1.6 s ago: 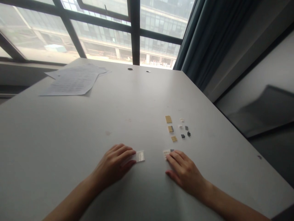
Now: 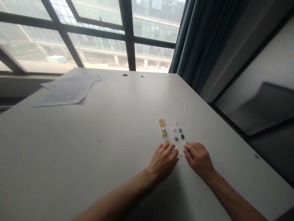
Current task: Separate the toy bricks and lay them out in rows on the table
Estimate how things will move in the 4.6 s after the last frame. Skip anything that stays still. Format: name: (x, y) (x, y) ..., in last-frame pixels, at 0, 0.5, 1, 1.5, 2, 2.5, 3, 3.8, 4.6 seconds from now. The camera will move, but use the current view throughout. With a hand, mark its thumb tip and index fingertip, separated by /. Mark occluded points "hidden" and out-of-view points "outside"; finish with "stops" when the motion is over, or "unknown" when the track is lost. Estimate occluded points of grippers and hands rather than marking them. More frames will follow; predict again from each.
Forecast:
left hand: (178, 159)/(177, 155) (49, 169)/(60, 160) outside/(125, 180) outside/(130, 177) (174, 134)/(171, 119) (128, 142)/(128, 128) (87, 157)/(79, 140) (94, 161)/(91, 142) (93, 142)/(98, 133)
right hand: (186, 150)/(184, 148) (204, 140)/(201, 139) outside/(140, 180) (149, 215)/(144, 184) (164, 149)/(177, 129) (120, 156)/(120, 127) (82, 175)/(94, 138) (106, 152)/(101, 142) (125, 156)/(121, 149)

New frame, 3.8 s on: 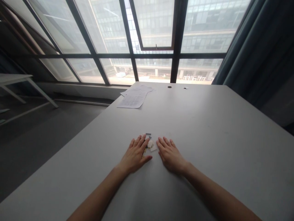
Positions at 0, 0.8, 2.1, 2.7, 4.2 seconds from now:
left hand: (151, 156)/(149, 140) (150, 140)/(153, 133) outside/(180, 173) (148, 156)/(144, 135) (170, 144)/(172, 134)
right hand: (160, 152)/(156, 142) (179, 163)/(174, 154) outside/(192, 186) (207, 216)/(204, 209) (178, 145)/(182, 131)

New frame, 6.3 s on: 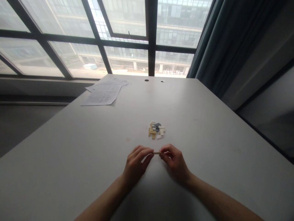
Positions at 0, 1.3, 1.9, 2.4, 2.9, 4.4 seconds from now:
long wide tan plate: (156, 153) (150, 155) (148, 154) (145, 153) (144, 153) (146, 149)
left hand: (152, 156)/(154, 153) (143, 152)/(149, 147) (143, 158)/(151, 147) (143, 159)/(148, 146) (143, 157)/(148, 146) (153, 158)/(153, 156)
right hand: (161, 154)/(161, 155) (155, 166)/(151, 158) (154, 169)/(150, 156) (154, 153)/(152, 141) (147, 136)/(148, 129) (162, 148)/(161, 159)

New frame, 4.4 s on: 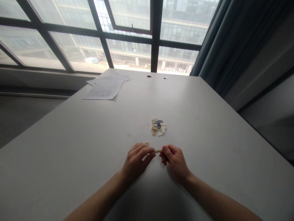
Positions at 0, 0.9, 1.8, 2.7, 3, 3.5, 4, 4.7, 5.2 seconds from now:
long narrow tan strip: (158, 151) (158, 150) (151, 146) (149, 149) stops
medium tan brick: hidden hidden hidden hidden hidden (155, 128) (156, 139) (156, 140) (157, 144)
left hand: (154, 154)/(154, 153) (156, 162)/(156, 141) (145, 154)/(149, 143) (147, 155)/(149, 143) (147, 151)/(148, 139) (152, 129)/(154, 128) (153, 141)/(155, 138) (153, 144)/(156, 141) (155, 147)/(159, 138)
right hand: (164, 145)/(162, 156) (158, 156)/(158, 145) (152, 150)/(149, 142) (151, 155)/(149, 143) (157, 145)/(155, 139) (159, 143)/(156, 139) (159, 140)/(157, 137) (159, 143)/(159, 140) (156, 148)/(158, 135)

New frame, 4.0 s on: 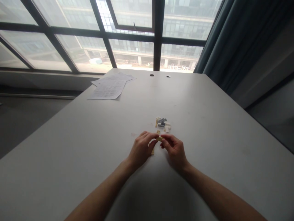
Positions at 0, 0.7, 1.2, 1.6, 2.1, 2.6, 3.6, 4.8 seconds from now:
medium tan brick: (160, 139) (161, 140) (162, 144) (161, 145) (165, 146) stops
narrow grey brick: hidden hidden hidden hidden hidden (162, 126) (165, 147) (171, 139)
left hand: (157, 141)/(159, 138) (158, 144)/(160, 141) (159, 147)/(163, 138) (161, 148)/(162, 143) (149, 141)/(152, 136) (147, 137)/(149, 134) (165, 150)/(166, 141) (163, 148)/(164, 142)
right hand: (163, 140)/(162, 137) (163, 143)/(163, 140) (161, 148)/(162, 135) (160, 150)/(159, 141) (164, 150)/(163, 144) (162, 129)/(161, 125) (167, 145)/(165, 142) (173, 142)/(171, 134)

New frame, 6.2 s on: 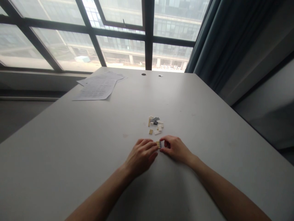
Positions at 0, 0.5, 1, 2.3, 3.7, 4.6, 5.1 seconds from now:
small tan plate: (151, 132) (151, 132) (150, 132) (170, 140) (156, 160) stops
left hand: (157, 153)/(161, 149) (150, 144)/(152, 142) (141, 138)/(143, 136) (148, 143)/(150, 140) (142, 139)/(143, 137) (142, 139)/(143, 136) (144, 132)/(143, 128)
right hand: (162, 149)/(159, 142) (159, 146)/(159, 138) (150, 133)/(151, 132) (172, 141)/(169, 139) (157, 163)/(155, 161) (158, 148)/(157, 140) (158, 147)/(157, 136)

